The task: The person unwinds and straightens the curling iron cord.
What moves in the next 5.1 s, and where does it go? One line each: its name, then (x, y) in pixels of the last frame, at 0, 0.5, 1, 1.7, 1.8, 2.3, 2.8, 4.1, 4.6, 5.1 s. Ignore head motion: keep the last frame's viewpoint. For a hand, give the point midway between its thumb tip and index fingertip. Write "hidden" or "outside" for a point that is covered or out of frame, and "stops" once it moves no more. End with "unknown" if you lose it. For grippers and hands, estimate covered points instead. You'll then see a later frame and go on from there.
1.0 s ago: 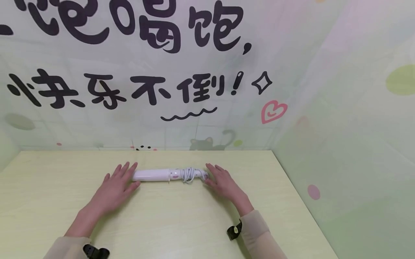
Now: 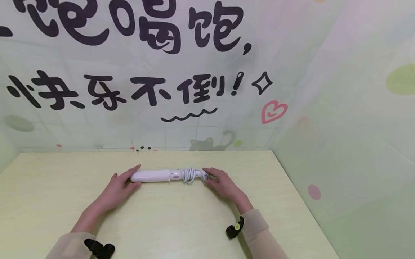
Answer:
white curling iron with cord: (169, 176) (169, 176) (170, 176) (169, 180) (169, 180) (169, 179) (165, 181) (161, 179) stops
left hand: (136, 173) (136, 174) (136, 175) (135, 178) (136, 178) (133, 178) (131, 181) (128, 180) stops

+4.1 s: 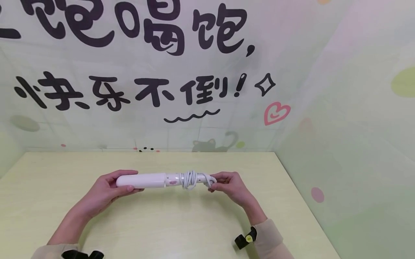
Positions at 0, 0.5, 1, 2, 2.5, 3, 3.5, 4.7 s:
left hand: (131, 180) (131, 180) (130, 179) (126, 178) (126, 178) (124, 178) (124, 177) (120, 178)
right hand: (203, 183) (203, 182) (204, 177) (208, 170) (207, 170) (206, 176) (211, 180) (208, 183)

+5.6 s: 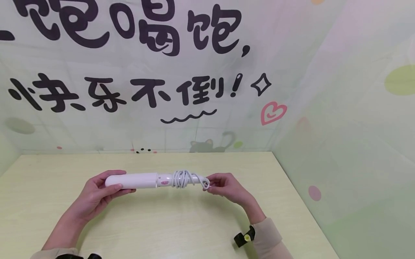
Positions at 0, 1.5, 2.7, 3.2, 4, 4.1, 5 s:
white curling iron with cord: (156, 180) (154, 178) (154, 178) (154, 179) (145, 177) stops
left hand: (119, 180) (115, 179) (116, 180) (116, 180) (106, 177) stops
right hand: (200, 186) (219, 182) (204, 188) (200, 187) (211, 183) (214, 183) (221, 183)

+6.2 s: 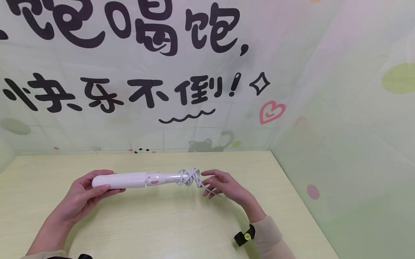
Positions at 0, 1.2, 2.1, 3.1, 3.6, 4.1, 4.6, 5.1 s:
white curling iron with cord: (145, 179) (141, 178) (138, 180) (140, 179) (141, 179) (139, 180) (139, 179) (133, 178)
left hand: (105, 180) (100, 180) (96, 182) (99, 181) (100, 181) (98, 181) (97, 181) (89, 180)
right hand: (198, 178) (210, 185) (226, 169) (218, 168) (205, 169) (197, 179) (202, 181) (211, 180)

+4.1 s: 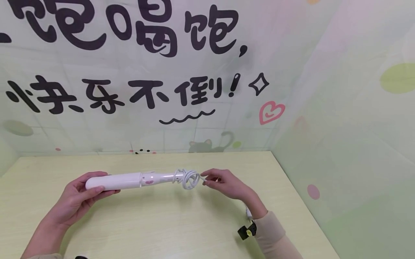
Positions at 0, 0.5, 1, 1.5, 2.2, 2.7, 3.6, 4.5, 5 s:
white curling iron with cord: (140, 180) (140, 179) (134, 178) (131, 178) (131, 178) (131, 177) (132, 178) (132, 179) (126, 177)
left hand: (99, 181) (98, 181) (91, 180) (88, 181) (88, 180) (87, 181) (89, 181) (89, 181) (83, 181)
right hand: (198, 179) (202, 181) (212, 180) (224, 175) (227, 175) (224, 178) (204, 175) (192, 188) (202, 189)

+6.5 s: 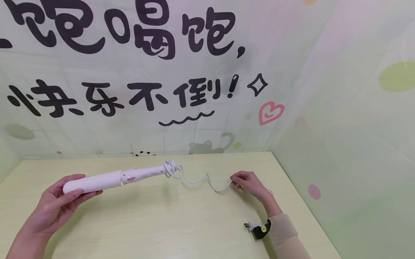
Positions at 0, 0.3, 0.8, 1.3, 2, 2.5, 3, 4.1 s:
right hand: (227, 178) (226, 175) (213, 170) (190, 177) (189, 186) (200, 185) (216, 172) (230, 167)

